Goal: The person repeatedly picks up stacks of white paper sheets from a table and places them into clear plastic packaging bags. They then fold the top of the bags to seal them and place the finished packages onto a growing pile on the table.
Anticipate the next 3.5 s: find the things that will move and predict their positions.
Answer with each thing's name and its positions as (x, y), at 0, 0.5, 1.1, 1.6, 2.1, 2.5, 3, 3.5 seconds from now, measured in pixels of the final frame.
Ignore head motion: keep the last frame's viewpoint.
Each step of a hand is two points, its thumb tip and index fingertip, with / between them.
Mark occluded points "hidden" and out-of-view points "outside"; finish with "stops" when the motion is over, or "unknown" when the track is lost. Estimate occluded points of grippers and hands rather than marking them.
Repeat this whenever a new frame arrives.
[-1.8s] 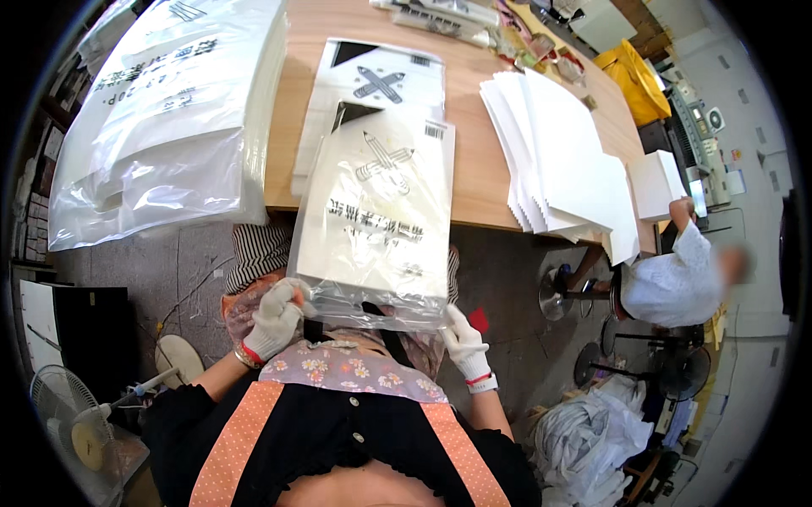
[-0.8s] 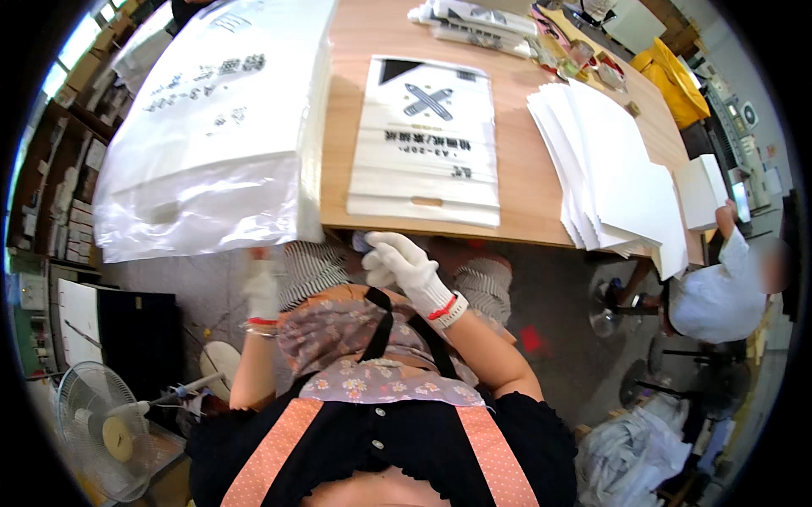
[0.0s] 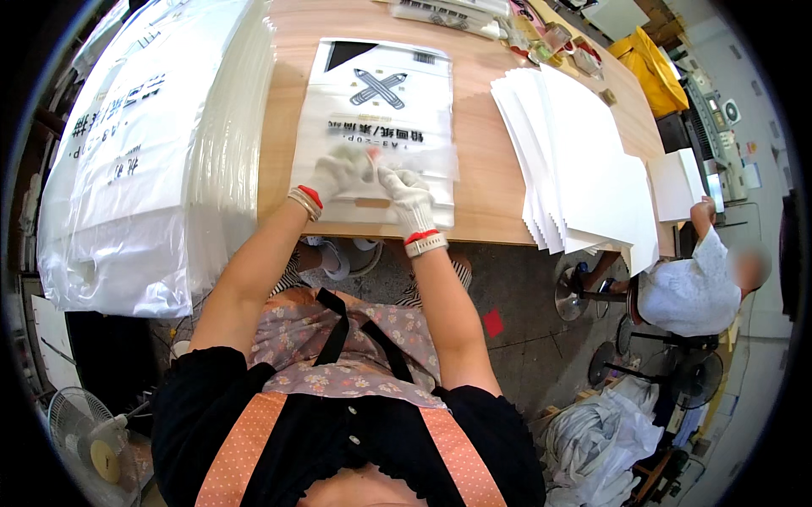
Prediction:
clear printed plastic bag: (377, 127) (386, 123) (389, 141) (381, 140) (381, 140) (394, 168) (451, 158) (402, 159)
stack of white paper sheets: (581, 152) (581, 152) (581, 157) (560, 209) (505, 233) (571, 253) (464, 211) (391, 227)
left hand: (365, 157)/(361, 159) (407, 101)/(409, 89) (373, 186)/(375, 150) (492, 240)/(497, 237) (449, 300)/(463, 260) (451, 156)/(466, 150) (500, 271)/(511, 235) (318, 200)/(319, 193)
right hand: (387, 180)/(391, 177) (376, 178)/(385, 164) (573, 208)/(592, 200) (534, 249)/(544, 245) (479, 270)/(478, 253) (510, 315)/(517, 303) (471, 252)/(481, 238) (463, 224)/(473, 206)

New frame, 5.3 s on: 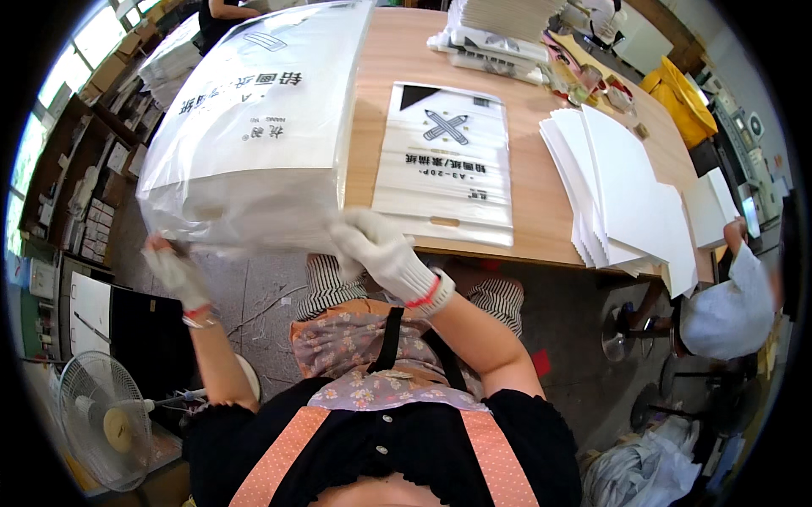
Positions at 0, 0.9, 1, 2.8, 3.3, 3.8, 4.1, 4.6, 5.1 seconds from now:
clear printed plastic bag: (445, 160) (453, 159) (453, 157) (446, 163) (446, 163) (452, 149) (449, 153) (484, 162) (456, 173)
stack of white paper sheets: (622, 177) (622, 177) (622, 177) (586, 230) (566, 231) (501, 261) (515, 287) (502, 220) (451, 242)
left hand: (169, 237)/(170, 228) (448, 198)/(444, 203) (448, 191)/(445, 198) (537, 252)/(538, 244) (495, 219)/(504, 177) (471, 158)/(461, 124) (464, 162)/(454, 134) (533, 254)/(537, 234) (393, 193)/(393, 189)
right hand: (335, 229)/(328, 234) (456, 226)/(451, 225) (456, 215)/(452, 213) (616, 277)/(610, 278) (542, 288)/(546, 278) (525, 298)/(526, 286) (536, 333)/(538, 326) (513, 256)/(520, 238) (507, 225)/(525, 209)

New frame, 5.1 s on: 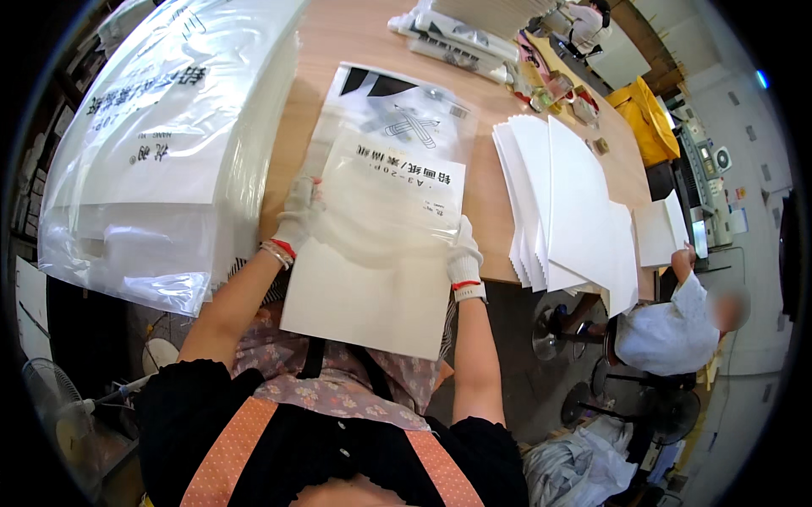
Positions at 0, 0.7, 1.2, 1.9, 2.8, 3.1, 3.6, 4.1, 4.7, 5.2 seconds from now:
clear printed plastic bag: (393, 171) (380, 255) (339, 160) (156, 122) stops
stack of white paper sheets: (378, 247) (381, 249) (339, 159) (156, 122) stops
clear printed plastic bag: (325, 133) (325, 133) (325, 133) (325, 133) (389, 155) (404, 151) (404, 187) (387, 180) (387, 180) (429, 202)
stack of white paper sheets: (579, 196) (579, 196) (579, 196) (579, 196) (579, 196) (579, 196) (571, 208) (548, 253) (528, 286) (448, 265)
left hand: (319, 191)/(321, 186) (270, 305)/(267, 300) (227, 323)/(220, 340) (239, 271)/(242, 266) (355, 136)/(364, 140) (412, 138)/(414, 129) (397, 173)/(401, 138) (493, 271)/(498, 276) (451, 294)/(455, 238) (494, 308)/(502, 284)
right hand: (441, 234)/(463, 219) (424, 371)/(426, 349) (397, 279)/(385, 263) (316, 313)/(309, 306) (400, 217)/(417, 220) (372, 180)/(386, 166) (543, 254)/(579, 237) (503, 298)/(507, 289) (491, 326)/(495, 309) (460, 305)/(469, 293)

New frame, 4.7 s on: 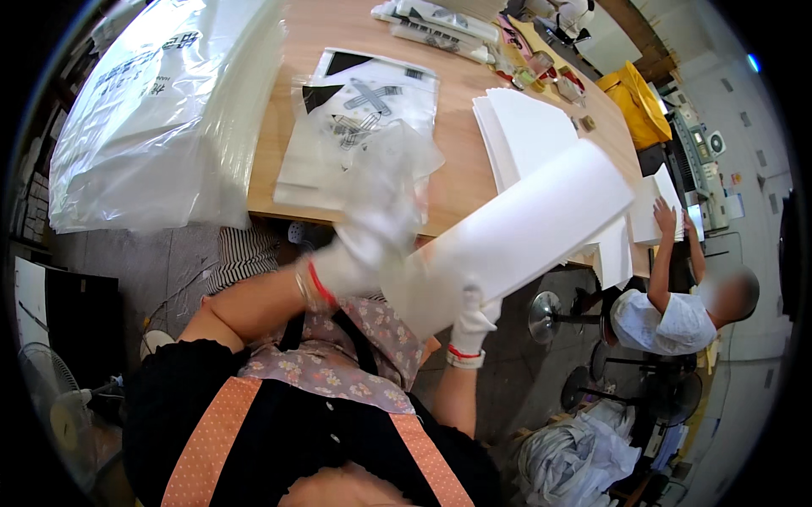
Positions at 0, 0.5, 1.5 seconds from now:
clear printed plastic bag: (362, 142) (408, 165) (348, 259)
stack of white paper sheets: (510, 238) (433, 228) (346, 251)
left hand: (427, 242)/(426, 183) (477, 263)/(485, 240) (261, 343)/(267, 325)
right hand: (475, 282)/(480, 267) (445, 268)/(454, 256) (390, 355)/(400, 329)

